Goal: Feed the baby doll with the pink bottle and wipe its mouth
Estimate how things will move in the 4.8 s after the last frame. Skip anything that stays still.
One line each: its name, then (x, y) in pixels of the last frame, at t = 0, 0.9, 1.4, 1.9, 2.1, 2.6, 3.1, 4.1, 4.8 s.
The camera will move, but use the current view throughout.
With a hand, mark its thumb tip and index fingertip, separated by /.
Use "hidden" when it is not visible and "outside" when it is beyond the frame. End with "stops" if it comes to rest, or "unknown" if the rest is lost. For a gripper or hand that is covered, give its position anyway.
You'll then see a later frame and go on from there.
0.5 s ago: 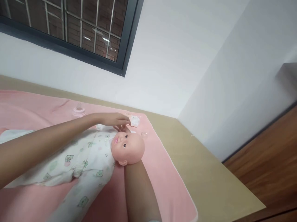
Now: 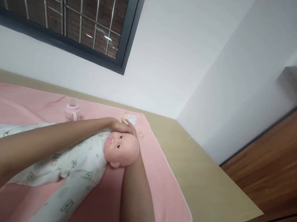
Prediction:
baby doll in white pajamas: (67, 159) (56, 159) stops
small white wipe: (128, 132) (128, 132) (129, 134) (130, 128) (129, 120) (105, 131) (106, 144) (108, 141) (114, 137)
left hand: (133, 137)/(130, 142) (127, 122)/(127, 123) (116, 119)/(115, 121) (112, 119)/(112, 121) (114, 120)/(115, 114) (113, 128)/(116, 118) (112, 142)/(114, 139) (112, 139)/(116, 136) (114, 135)/(119, 133)

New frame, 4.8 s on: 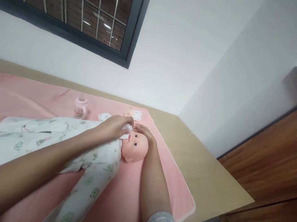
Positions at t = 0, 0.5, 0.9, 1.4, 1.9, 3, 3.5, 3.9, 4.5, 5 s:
small white wipe: (125, 132) (127, 136) (127, 134) (121, 139) (120, 139) (127, 135) (128, 135) (128, 133) (119, 121) (117, 118)
left hand: (126, 130)/(130, 129) (130, 136)/(134, 133) (130, 132)/(133, 129) (124, 135)/(129, 130) (123, 135)/(128, 132) (130, 134)/(133, 131) (129, 135)/(133, 131) (128, 131)/(132, 128) (125, 118)/(126, 113) (125, 116)/(125, 112)
right hand: (136, 127)/(136, 125) (136, 126)/(135, 125) (136, 126)/(135, 125) (136, 127)/(136, 126) (135, 126)/(136, 126) (136, 126)/(136, 126) (136, 126)/(135, 125) (136, 126)/(135, 125) (134, 123)/(128, 123) (128, 121)/(121, 121)

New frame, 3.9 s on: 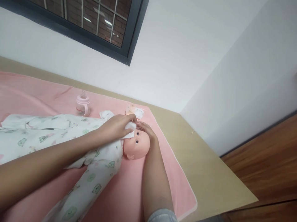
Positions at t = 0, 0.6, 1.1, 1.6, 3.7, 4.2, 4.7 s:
pink baby bottle: (83, 104) (83, 104) (83, 104) (83, 104) (86, 99) (120, 104) (123, 106)
small white wipe: (129, 130) (120, 118) (117, 114) (134, 116) (132, 123) stops
clear bottle cap: hidden hidden hidden hidden hidden (144, 93) (130, 96)
left hand: (130, 129)/(134, 126) (127, 115)/(127, 111) (127, 113)/(126, 109) (99, 84)/(96, 82) (91, 104)/(88, 92) (120, 110)/(121, 95) (126, 113)/(123, 92)
right hand: (137, 123)/(137, 122) (136, 120)/(130, 121) (129, 119)/(123, 119) (138, 120)/(139, 118) unknown

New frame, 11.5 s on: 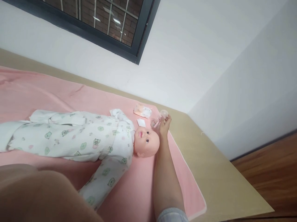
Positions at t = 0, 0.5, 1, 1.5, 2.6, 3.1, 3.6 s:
pink baby bottle: (159, 121) (160, 120) (162, 113) (135, 101) (97, 99) (94, 101) (91, 103)
clear bottle cap: (164, 115) (164, 115) (167, 109) (139, 91) (158, 123) (156, 125) (156, 124)
right hand: (164, 116)/(168, 114) (158, 119)/(167, 114) (161, 112)/(169, 107) (130, 100)/(141, 90) (154, 121)/(159, 120) (151, 124)/(158, 122) (156, 121)/(159, 122)

